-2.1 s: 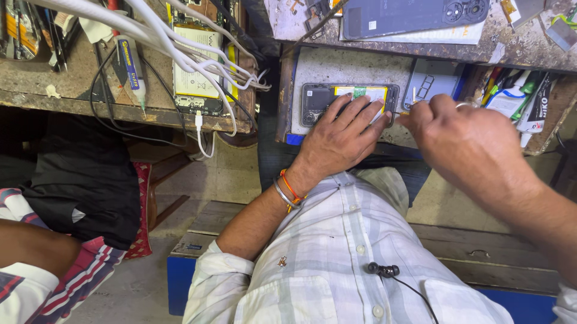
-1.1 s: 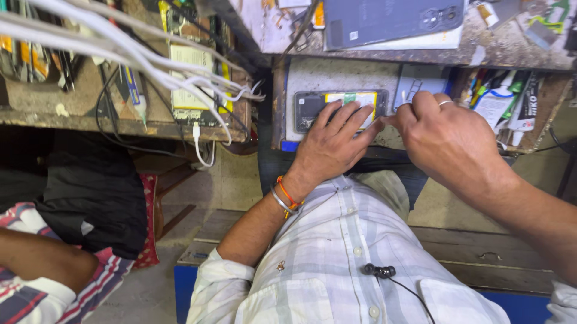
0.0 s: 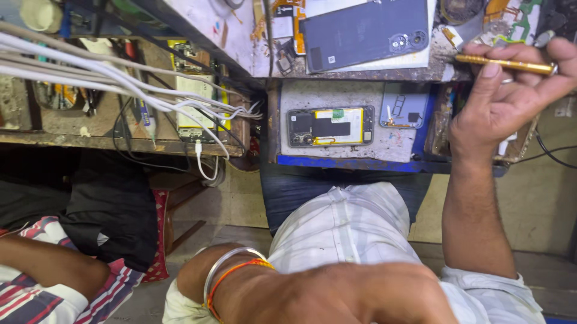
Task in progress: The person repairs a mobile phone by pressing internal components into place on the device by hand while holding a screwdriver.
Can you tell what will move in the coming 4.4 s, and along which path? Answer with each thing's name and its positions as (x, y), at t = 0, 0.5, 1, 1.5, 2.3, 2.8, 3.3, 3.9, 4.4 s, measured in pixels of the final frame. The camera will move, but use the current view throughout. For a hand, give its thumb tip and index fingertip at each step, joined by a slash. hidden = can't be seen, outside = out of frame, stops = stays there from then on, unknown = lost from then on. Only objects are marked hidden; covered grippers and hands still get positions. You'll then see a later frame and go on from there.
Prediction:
gold precision screwdriver: (505, 64) (482, 60) (491, 60) (451, 125) (394, 146) stops
right hand: (487, 60)/(544, 49) (473, 60)/(528, 47) (482, 60)/(538, 48) (446, 124)/(485, 115) (389, 147)/(408, 139) (387, 148)/(405, 139) (385, 148)/(404, 138) (384, 148)/(402, 138) (388, 145)/(406, 134)

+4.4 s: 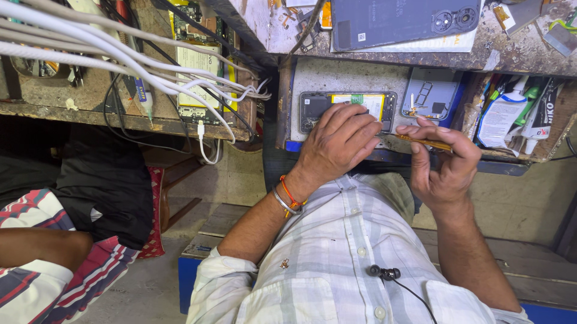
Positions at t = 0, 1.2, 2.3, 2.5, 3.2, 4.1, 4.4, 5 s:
gold precision screwdriver: (422, 141) (405, 140) (406, 119) (397, 121) (418, 113) (479, 116) outside (573, 46)
left hand: (376, 142)/(377, 126) (374, 148)/(380, 134) (372, 145)/(375, 131) (366, 147)/(370, 132) (374, 147)/(375, 133) (373, 155)/(380, 138) (369, 156)/(376, 141) (368, 154)/(375, 138)
right hand: (413, 141)/(438, 131) (398, 140)/(417, 129) (417, 129)/(410, 120) (402, 122)/(397, 114) (408, 124)/(411, 121) (444, 117)/(502, 94) (535, 67)/outside (527, 64)/outside

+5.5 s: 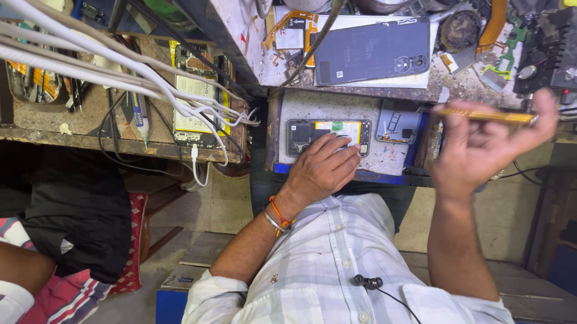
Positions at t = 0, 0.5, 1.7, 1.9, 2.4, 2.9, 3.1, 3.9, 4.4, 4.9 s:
gold precision screwdriver: (483, 115) (394, 160) (392, 161) (392, 161) (391, 161) (382, 163) (362, 161) (365, 162) (373, 160) (365, 160)
left hand: (354, 167)/(357, 156) (352, 162)/(353, 145) stops
right hand: (453, 117)/(528, 106) (381, 161)/(415, 151) (377, 161)/(411, 151) (377, 161)/(410, 152) (377, 161)/(410, 152) (372, 161)/(402, 155) (370, 164)/(377, 162) (375, 166)/(370, 165) (374, 159)/(380, 153) (374, 159)/(375, 158)

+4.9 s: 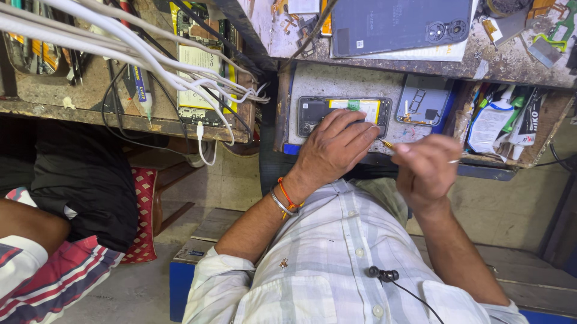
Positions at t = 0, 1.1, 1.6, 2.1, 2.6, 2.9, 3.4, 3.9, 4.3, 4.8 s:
gold precision screwdriver: (388, 145) (404, 144) (406, 148) (445, 169) (458, 167) (463, 167) (500, 164) (565, 60) (556, 53) (553, 77)
opened phone with exposed battery: (344, 117) (344, 117) (344, 117) (354, 126) (345, 140) (354, 113) (347, 117) stops
left hand: (370, 145)/(378, 128) (369, 146)/(374, 131) (368, 147)/(372, 129) (348, 146)/(348, 107) (336, 146)/(334, 131) (367, 128)/(360, 104) (374, 135)/(379, 101) (359, 123)/(356, 109) (357, 122)/(351, 108) (356, 123)/(350, 110)
right hand: (398, 145)/(400, 143) (381, 140)/(405, 139) (393, 145)/(412, 142) (428, 160)/(466, 157) (437, 159)/(480, 156) (442, 160)/(488, 156) (479, 154)/(537, 159) (541, 60)/outside (535, 58)/outside (543, 66)/outside

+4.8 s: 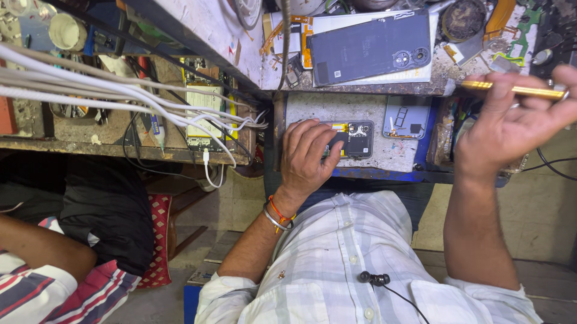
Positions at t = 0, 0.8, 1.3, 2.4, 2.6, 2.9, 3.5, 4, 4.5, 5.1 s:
gold precision screwdriver: (512, 90) (382, 142) (381, 144) (382, 145) (378, 143) (376, 142) (358, 144) (347, 143) (350, 143) (353, 143)
left hand: (340, 143)/(333, 132) (341, 149)/(337, 141) (340, 148)/(336, 143) (343, 151)/(339, 128) (344, 150)/(340, 127) (343, 151)/(340, 128) (342, 152)/(341, 135) (346, 159)/(344, 148) (345, 156)/(344, 148) (345, 160)/(341, 154)
right hand: (500, 81)/(551, 76) (377, 141)/(401, 130) (374, 144)/(397, 133) (367, 145)/(389, 132) (365, 141)/(385, 130) (365, 141)/(384, 128) (366, 143)/(361, 125) (343, 152)/(350, 138) (352, 142)/(346, 136) (350, 141)/(356, 139)

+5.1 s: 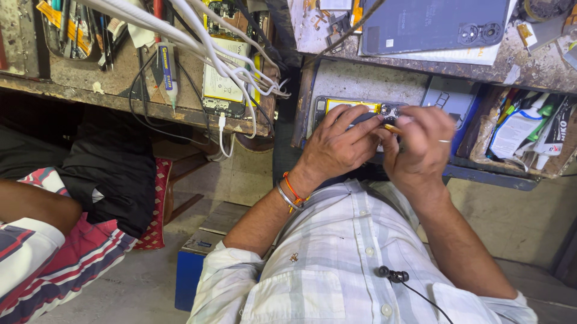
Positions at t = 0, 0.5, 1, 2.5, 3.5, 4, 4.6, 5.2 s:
gold precision screwdriver: (392, 129) (418, 124) outside (439, 112) (424, 106) (420, 106) (402, 107) (400, 104)
left hand: (374, 146)/(371, 139) (374, 145)/(377, 134) (377, 141)/(383, 127) (374, 138)/(375, 128) stops
right hand: (387, 126)/(401, 124) (409, 126)/(444, 105) (561, 76)/outside (422, 112)/(468, 97) (409, 106)/(449, 88) (404, 106)/(443, 84) (394, 108)/(404, 92) (399, 104)/(405, 86)

